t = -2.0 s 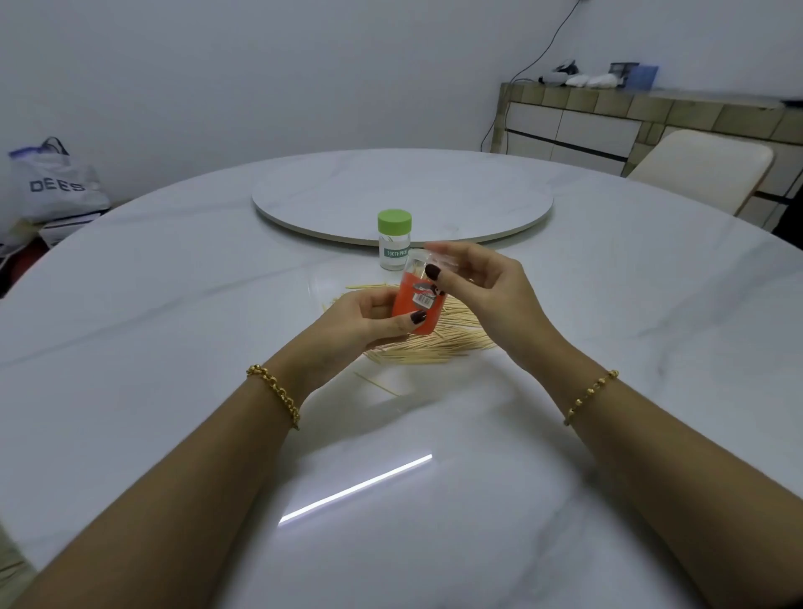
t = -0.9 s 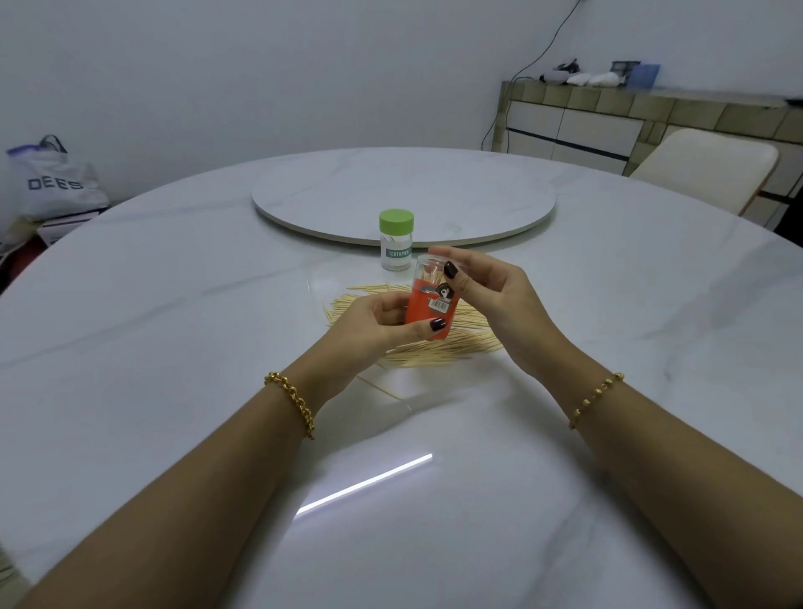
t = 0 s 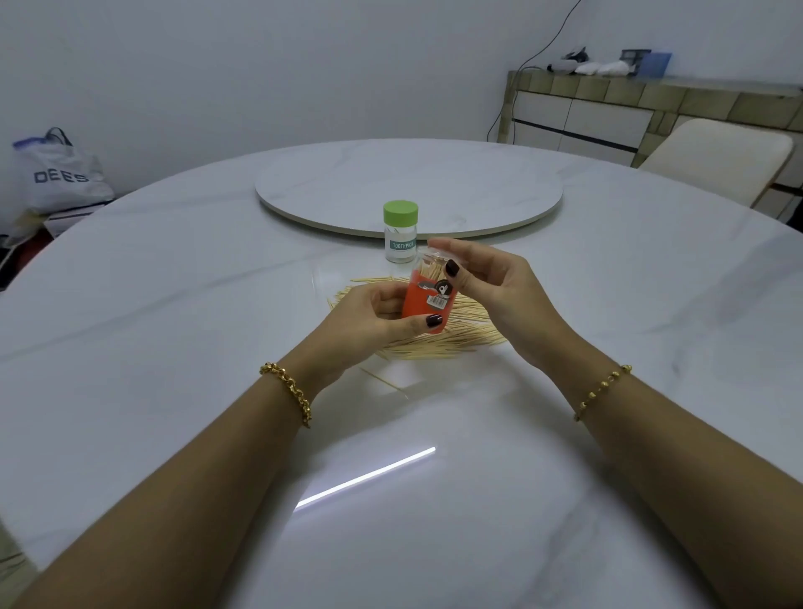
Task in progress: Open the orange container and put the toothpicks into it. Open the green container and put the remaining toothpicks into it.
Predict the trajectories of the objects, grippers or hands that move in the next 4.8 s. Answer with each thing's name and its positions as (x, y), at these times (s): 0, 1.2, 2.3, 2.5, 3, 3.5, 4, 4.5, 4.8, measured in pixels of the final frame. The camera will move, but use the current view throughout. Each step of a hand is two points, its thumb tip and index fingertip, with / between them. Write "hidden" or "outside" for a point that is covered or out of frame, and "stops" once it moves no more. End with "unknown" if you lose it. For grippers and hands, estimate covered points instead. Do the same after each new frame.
orange toothpick container: (430, 290) (454, 255) (443, 230) stops
clear container with green label: (400, 244) (400, 244) (400, 250) (409, 275) (421, 308) (428, 318) (422, 325) (394, 303) (396, 302)
green lid: (400, 212) (400, 212) (414, 222) (434, 252) (452, 286) (458, 287) (453, 292) (415, 281) (417, 281)
left hand: (438, 321)/(436, 291) (393, 279)/(391, 254) (419, 257)/(397, 221) (430, 287)/(418, 236) (429, 326)/(420, 273) (449, 346)/(441, 312) (446, 363)/(441, 340) (417, 317)/(400, 288) (416, 315)/(401, 290)
right hand: (447, 267)/(433, 242) (462, 247)/(457, 211) (472, 226)/(463, 201) (451, 222)/(460, 219) (431, 267)/(445, 288) (432, 270)/(446, 290) (430, 275)/(431, 282) (409, 293)/(402, 256) (408, 296)/(415, 238)

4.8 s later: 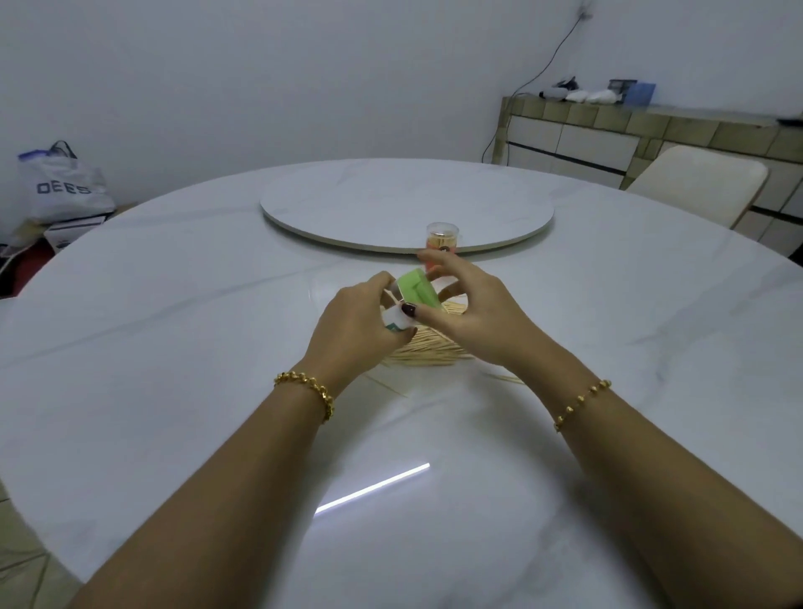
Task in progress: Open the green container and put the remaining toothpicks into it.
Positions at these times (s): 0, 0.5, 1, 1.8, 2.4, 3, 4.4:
clear container with green label: (397, 310) (394, 304) (366, 272) (365, 274) (373, 278) (393, 292) (393, 293)
green lid: (418, 290) (423, 283) (427, 260) (397, 266) stops
small bunch of toothpicks: hidden hidden hidden hidden (424, 311) (451, 298) hidden
left hand: (415, 324)/(401, 300) (416, 328)/(399, 302) (396, 276)/(363, 262) (386, 279)/(364, 264) (393, 284)/(372, 268) (410, 297)/(388, 274) (411, 302)/(384, 270)
right hand: (408, 305)/(415, 251) (421, 311)/(418, 260) (424, 276)/(430, 246) (428, 286)/(417, 290) (427, 296)/(421, 299) (449, 266)/(442, 271) (430, 310)/(432, 307)

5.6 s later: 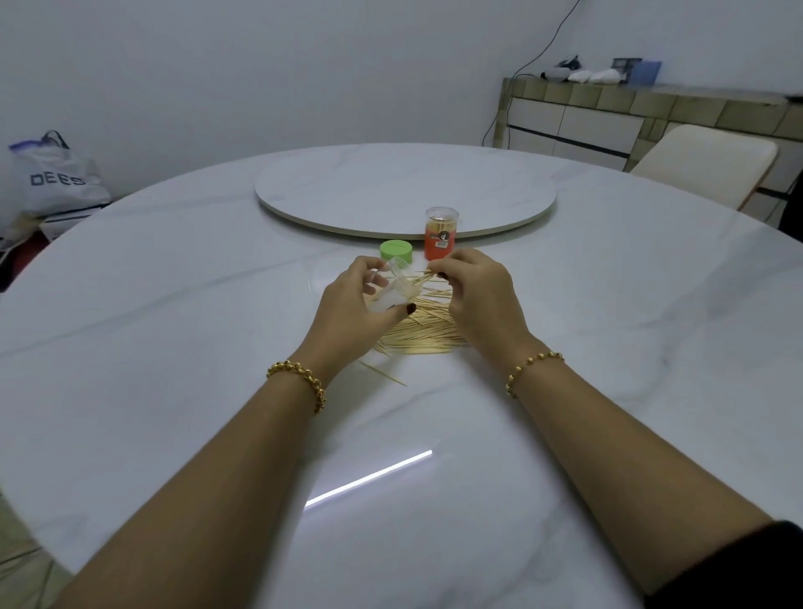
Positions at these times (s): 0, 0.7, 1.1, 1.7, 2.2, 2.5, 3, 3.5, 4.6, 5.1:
clear container with green label: (393, 288) (376, 284) (384, 286) (388, 285) (390, 289) (398, 292) (413, 295) (395, 283) (395, 289) (400, 288)
small bunch of toothpicks: hidden hidden (442, 302) (443, 281) (415, 281) hidden hidden hidden hidden hidden
small bunch of toothpicks: hidden hidden hidden hidden hidden hidden hidden (433, 300) (464, 262) (454, 228)
left hand: (414, 302)/(388, 265) (395, 298)/(372, 260) (403, 303)/(380, 263) (407, 303)/(385, 262) (410, 307)/(387, 266) (416, 310)/(395, 269) (438, 316)/(419, 273) (415, 300)/(391, 260) (414, 306)/(393, 265) (418, 308)/(397, 266)
right hand: (458, 281)/(431, 264) (447, 280)/(441, 271) (463, 295)/(450, 294) (469, 283)/(455, 284) (448, 270)/(428, 267) (477, 268)/(444, 255) (505, 323)/(495, 303) (445, 300)/(438, 297) (464, 255)/(456, 254) (454, 228)/(444, 222)

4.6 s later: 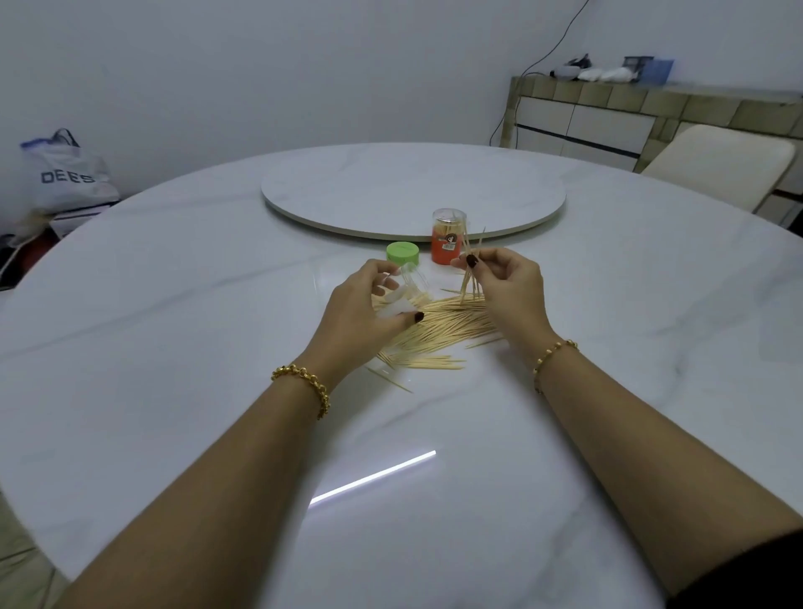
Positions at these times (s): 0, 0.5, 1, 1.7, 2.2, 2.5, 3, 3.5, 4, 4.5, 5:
clear container with green label: (401, 293) (407, 292) (400, 283) (401, 285) (397, 284) (391, 282) (341, 276) (319, 272) (337, 276) (344, 277) (368, 285)
pile of loose toothpicks: (439, 329) (439, 329) (439, 329) (439, 329) (439, 329) (439, 329) (381, 323) (431, 313) (429, 333) (422, 337) (433, 331)
small bunch of toothpicks: (472, 266) (463, 232) (430, 255) (418, 287) hidden hidden hidden hidden hidden hidden hidden
left hand: (421, 310)/(400, 268) (425, 313)/(404, 270) (421, 302)/(396, 265) (423, 303)/(397, 266) (419, 300)/(397, 265) (412, 298)/(388, 262) (360, 291)/(336, 258) (336, 286)/(309, 254) (355, 290)/(331, 257) (360, 293)/(336, 260) (391, 304)/(367, 266)
right hand: (472, 259)/(463, 258) (462, 232)/(452, 225) (425, 257)/(418, 249) (435, 261)/(410, 253) (425, 268)/(424, 236) (423, 264)/(420, 236) (397, 289)/(389, 273) (322, 314)/(354, 292) (387, 299)/(391, 286) (385, 287)/(398, 305) (463, 278)/(454, 270)

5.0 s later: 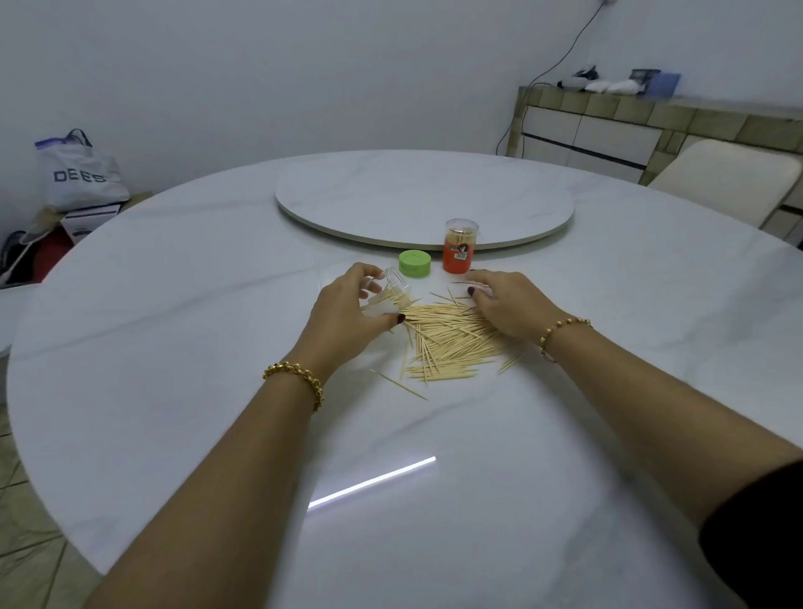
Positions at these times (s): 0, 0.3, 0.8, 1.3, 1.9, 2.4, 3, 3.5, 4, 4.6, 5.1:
clear container with green label: (384, 293) (392, 294) (397, 297) (398, 295) (395, 293) (393, 293) (403, 299) (391, 296) (396, 295) stops
small bunch of toothpicks: hidden hidden hidden hidden (444, 314) (450, 292) (436, 281) (456, 260) (424, 291) (414, 297) hidden
left hand: (406, 312)/(383, 274) (412, 313)/(390, 275) (417, 316)/(396, 280) (416, 317)/(397, 277) (416, 316)/(395, 276) (412, 315)/(392, 277) (421, 320)/(403, 280) (410, 316)/(390, 279) (415, 316)/(394, 278) stops
right hand: (475, 288)/(466, 279) (476, 291)/(470, 301) (467, 299)/(455, 298) (470, 298)/(460, 305) (449, 312)/(447, 303) (462, 292)/(461, 302) (454, 284)/(447, 287) (472, 269)/(457, 274) (458, 290)/(444, 286) (440, 292)/(426, 285) (461, 278)/(438, 269)

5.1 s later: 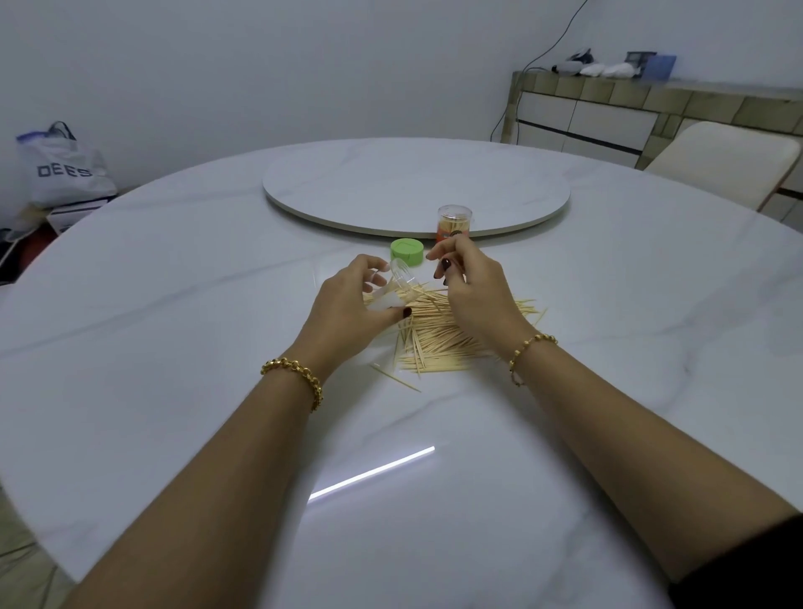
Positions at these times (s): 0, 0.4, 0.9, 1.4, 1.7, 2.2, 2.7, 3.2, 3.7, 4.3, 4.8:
clear container with green label: (390, 284) (400, 288) (379, 278) (295, 266) (269, 266) (322, 269) (371, 277) (393, 284) (393, 283) (400, 285) (412, 292)
small bunch of toothpicks: hidden hidden hidden hidden hidden hidden hidden hidden (455, 302) (463, 275) (431, 276)
left hand: (412, 306)/(389, 266) (422, 309)/(399, 268) (400, 294)/(375, 260) (308, 280)/(284, 248) (283, 282)/(256, 250) (334, 284)/(313, 251) (383, 295)/(361, 258) (409, 307)/(389, 268) (408, 304)/(389, 266) (414, 307)/(396, 265) (425, 312)/(409, 266)
right hand: (454, 265)/(430, 257) (473, 246)/(451, 231) (425, 276)/(402, 255) (379, 264)/(355, 251) (323, 294)/(313, 299) (389, 292)/(393, 299) (449, 294)/(435, 287) (459, 311)/(451, 305) (463, 302)/(460, 302) (480, 273)/(468, 269) (464, 282)/(443, 274)

